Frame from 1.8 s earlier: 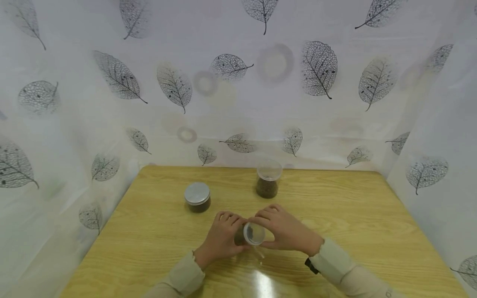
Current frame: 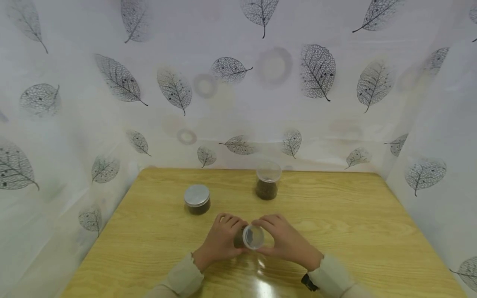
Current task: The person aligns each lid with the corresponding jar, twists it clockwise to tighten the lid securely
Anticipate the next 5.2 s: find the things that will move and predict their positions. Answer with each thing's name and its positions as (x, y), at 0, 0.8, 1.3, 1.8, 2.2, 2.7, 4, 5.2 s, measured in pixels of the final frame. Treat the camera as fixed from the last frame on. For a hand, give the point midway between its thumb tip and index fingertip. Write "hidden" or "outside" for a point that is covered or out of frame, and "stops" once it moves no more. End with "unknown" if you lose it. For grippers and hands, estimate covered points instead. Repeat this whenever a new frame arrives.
small clear jar with dark contents: (241, 238) (242, 239) (242, 239) (240, 239) (241, 239) (241, 239) (241, 238) (281, 226)
clear plastic lid: (253, 237) (255, 237) (254, 237) (252, 236) (253, 237) (253, 237) (253, 236) (286, 212)
right hand: (254, 239) (255, 240) (254, 239) (253, 238) (253, 238) (254, 238) (255, 237) (284, 219)

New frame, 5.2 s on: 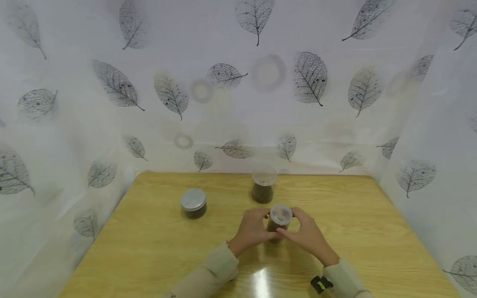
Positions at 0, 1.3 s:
small clear jar with dark contents: (277, 228) (321, 205)
clear plastic lid: (281, 214) (327, 190)
left hand: (281, 225) (323, 200)
right hand: (279, 221) (326, 194)

